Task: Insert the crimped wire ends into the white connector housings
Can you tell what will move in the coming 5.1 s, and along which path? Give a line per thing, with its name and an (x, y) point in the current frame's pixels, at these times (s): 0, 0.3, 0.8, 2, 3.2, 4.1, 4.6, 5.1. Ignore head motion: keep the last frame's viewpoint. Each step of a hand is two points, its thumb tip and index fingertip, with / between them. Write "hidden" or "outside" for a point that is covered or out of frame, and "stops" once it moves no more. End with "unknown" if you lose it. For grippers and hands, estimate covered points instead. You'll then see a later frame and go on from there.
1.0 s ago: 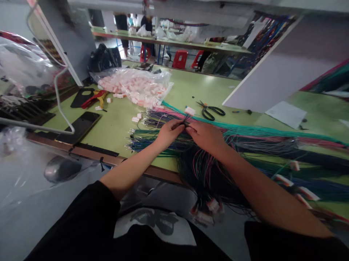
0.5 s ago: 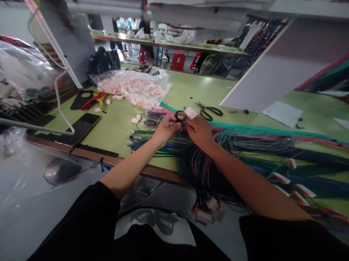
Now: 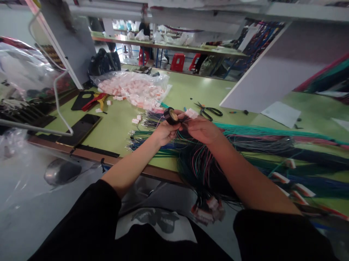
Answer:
black tape roll: (172, 116) (193, 134) hidden hidden (223, 121) stops
wire harness with white connector: (189, 117) (197, 117) (188, 120) (187, 119) hidden hidden hidden hidden
white and orange connector housing: (135, 121) (135, 121) (135, 121) (135, 121) (132, 129) (127, 125) (146, 146) (146, 146)
blue crimped wire: hidden hidden hidden hidden hidden (165, 146) (156, 145) (156, 147)
left hand: (183, 125)/(183, 121) (184, 129)/(187, 125) (181, 127)/(181, 127) (183, 126)/(182, 130) (136, 130)/(142, 128) (129, 126)/(128, 122) (147, 148)/(150, 139) (148, 148)/(151, 139)
right hand: (183, 126)/(181, 121) (188, 115)/(187, 117) (181, 129)/(181, 132) unknown

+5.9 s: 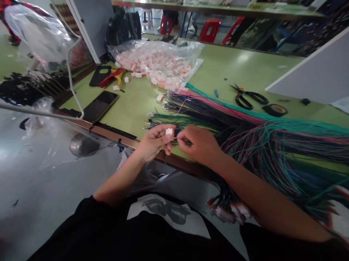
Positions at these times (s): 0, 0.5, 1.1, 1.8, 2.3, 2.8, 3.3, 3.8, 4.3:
white and orange connector housing: (170, 133) (170, 133) (168, 137) (170, 146) (171, 142) (170, 136) (169, 135) (170, 134) (173, 142)
green crimped wire: hidden hidden hidden (190, 131) (212, 125) (182, 136) (180, 138) (181, 138) (181, 141)
left hand: (174, 136)/(175, 129) (174, 135)/(174, 129) (170, 141)/(175, 133) (170, 150)/(176, 143) (172, 145)/(177, 138) (173, 140)/(174, 131) (172, 139)/(173, 130) (175, 139)/(173, 130) (175, 146)/(174, 137)
right hand: (180, 138)/(181, 144) (181, 139)/(180, 143) (192, 125)/(188, 127) (194, 133)/(193, 135) (210, 125)/(208, 128) (184, 136)/(180, 140) (185, 135)/(180, 139) (184, 136)/(181, 141) (183, 131)/(183, 137)

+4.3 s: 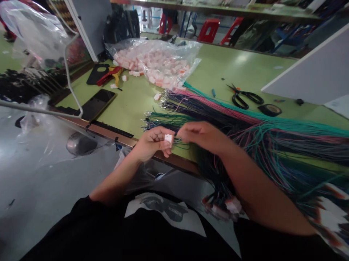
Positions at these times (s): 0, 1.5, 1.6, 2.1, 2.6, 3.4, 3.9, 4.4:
black crimped wire: hidden hidden hidden hidden hidden (197, 113) (223, 116) (178, 131)
right hand: (180, 129)/(179, 135) (183, 134)/(181, 138) (182, 135)/(180, 140) (182, 137)/(181, 142) (175, 137)/(175, 143) (201, 114)/(197, 117) (226, 116)/(224, 118) (179, 132)/(175, 135)

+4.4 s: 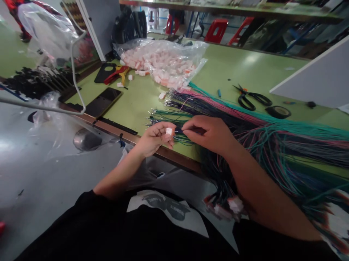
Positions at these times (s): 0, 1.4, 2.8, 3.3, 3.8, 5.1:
black crimped wire: (182, 130) (180, 137) hidden hidden hidden hidden
right hand: (183, 131)/(179, 133) (186, 131)/(184, 135) (185, 132)/(185, 136) (186, 133)/(186, 137) (180, 133)/(179, 139) (183, 132)/(184, 138)

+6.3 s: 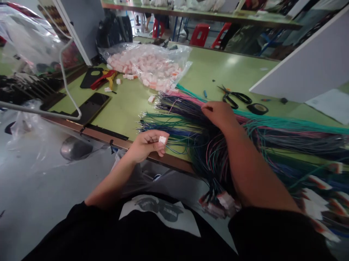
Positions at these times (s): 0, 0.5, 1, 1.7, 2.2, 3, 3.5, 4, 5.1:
white and orange connector housing: (162, 141) (162, 139) (160, 134) (160, 133) (160, 133) (160, 135) stops
gray crimped wire: hidden hidden (259, 82) (171, 132) (171, 131) (166, 134) hidden hidden hidden
pink crimped wire: hidden hidden hidden hidden hidden hidden hidden (211, 105) (229, 100)
left hand: (166, 144)/(167, 137) (166, 144)/(167, 136) (165, 138)/(165, 131) (163, 136)/(163, 129) (164, 136)/(163, 130) (168, 138)/(163, 132) (166, 141)/(166, 134) (168, 142)/(166, 134) (167, 139)/(165, 133)

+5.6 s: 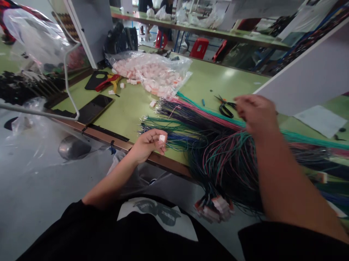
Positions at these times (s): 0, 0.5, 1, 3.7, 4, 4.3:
pink crimped wire: (236, 101) (174, 131) (173, 137) (190, 144) (190, 143) (186, 141)
teal crimped wire: hidden hidden hidden (219, 108) (203, 114) (182, 123)
right hand: (239, 99)/(234, 97) (176, 131)/(172, 132) (177, 135)/(173, 140) (216, 107)/(214, 112) unknown

